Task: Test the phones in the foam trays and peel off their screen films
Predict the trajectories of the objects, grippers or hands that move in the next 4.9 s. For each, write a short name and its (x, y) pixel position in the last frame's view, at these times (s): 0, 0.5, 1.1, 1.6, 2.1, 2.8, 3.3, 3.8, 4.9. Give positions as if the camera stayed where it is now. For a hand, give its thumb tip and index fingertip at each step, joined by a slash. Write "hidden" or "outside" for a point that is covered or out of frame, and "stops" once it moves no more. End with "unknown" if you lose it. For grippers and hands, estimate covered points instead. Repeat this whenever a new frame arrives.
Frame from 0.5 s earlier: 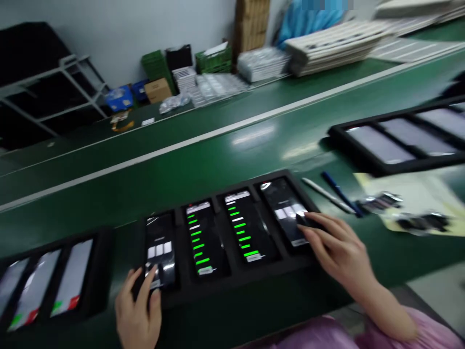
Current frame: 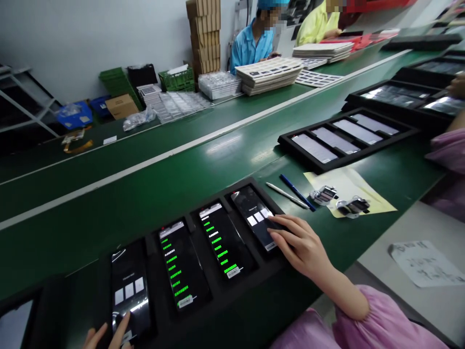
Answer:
right hand: (274, 233)/(267, 234) (268, 230)/(261, 219) (240, 258)/(230, 245) unknown

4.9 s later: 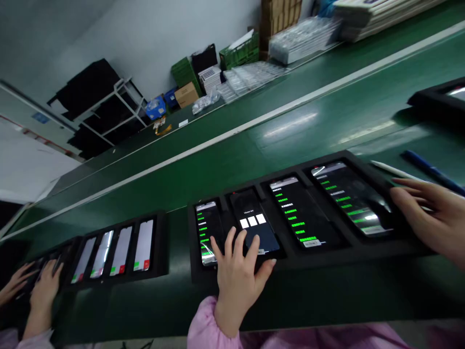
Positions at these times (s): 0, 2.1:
right hand: (392, 188)/(390, 182) (368, 247)/(342, 228)

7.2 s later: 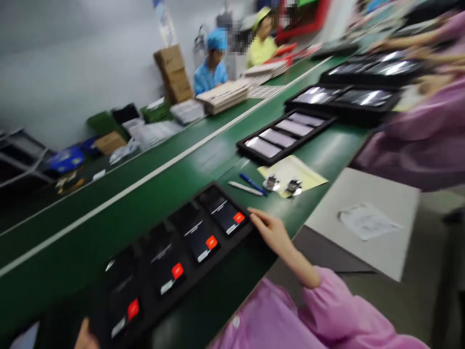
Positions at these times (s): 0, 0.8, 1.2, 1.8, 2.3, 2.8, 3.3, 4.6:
right hand: (246, 216)/(243, 211) (197, 260)/(196, 254) (210, 235)/(200, 235) (218, 223)/(204, 222) (207, 218)/(208, 216) (215, 224)/(207, 223) (218, 237)/(203, 234) (156, 257)/(157, 249)

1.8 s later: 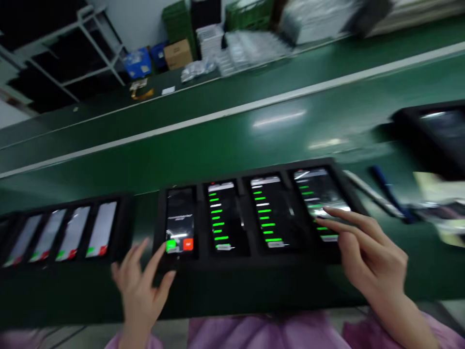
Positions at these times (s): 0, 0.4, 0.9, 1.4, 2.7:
left hand: (167, 264)/(162, 246) (209, 225)/(202, 205) (196, 221)/(188, 204) (175, 224)/(169, 211) (181, 227)/(171, 210)
right hand: (341, 227)/(319, 215) (319, 208)/(309, 202) (333, 225)/(315, 215) (319, 237)/(302, 224) (234, 216)/(232, 206)

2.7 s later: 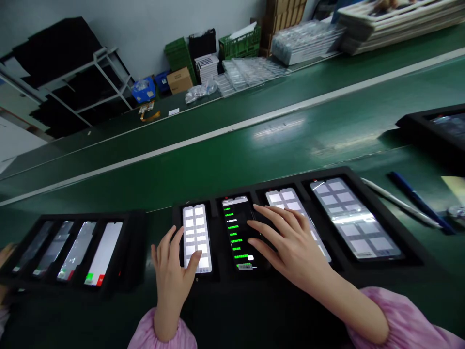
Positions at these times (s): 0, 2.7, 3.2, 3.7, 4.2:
right hand: (252, 235)/(249, 224) (421, 257)/(383, 236) (435, 283)/(394, 257) (387, 288)/(351, 259) (401, 287)/(364, 257)

